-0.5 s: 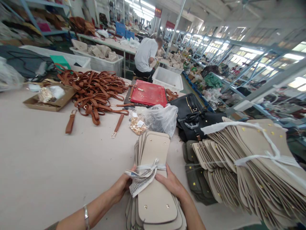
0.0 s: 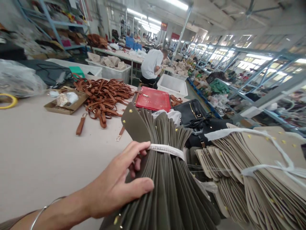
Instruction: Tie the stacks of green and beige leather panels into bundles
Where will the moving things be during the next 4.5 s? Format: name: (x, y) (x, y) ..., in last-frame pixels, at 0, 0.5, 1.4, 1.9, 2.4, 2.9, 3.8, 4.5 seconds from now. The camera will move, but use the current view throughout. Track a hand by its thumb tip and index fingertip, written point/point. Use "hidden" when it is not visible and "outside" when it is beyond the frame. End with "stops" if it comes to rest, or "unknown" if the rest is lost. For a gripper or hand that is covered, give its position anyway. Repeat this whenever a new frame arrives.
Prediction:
tied bundle of green and beige leather panels: (162, 172) (162, 187) (160, 185) (160, 184) (159, 181) (157, 188) (157, 179) (162, 185)
left hand: (150, 178)/(152, 147) (159, 170)/(161, 161) (159, 151)/(163, 134) (164, 217)/(161, 201) (161, 215)/(164, 218) outside (150, 172)/(152, 173) (156, 174)/(157, 169)

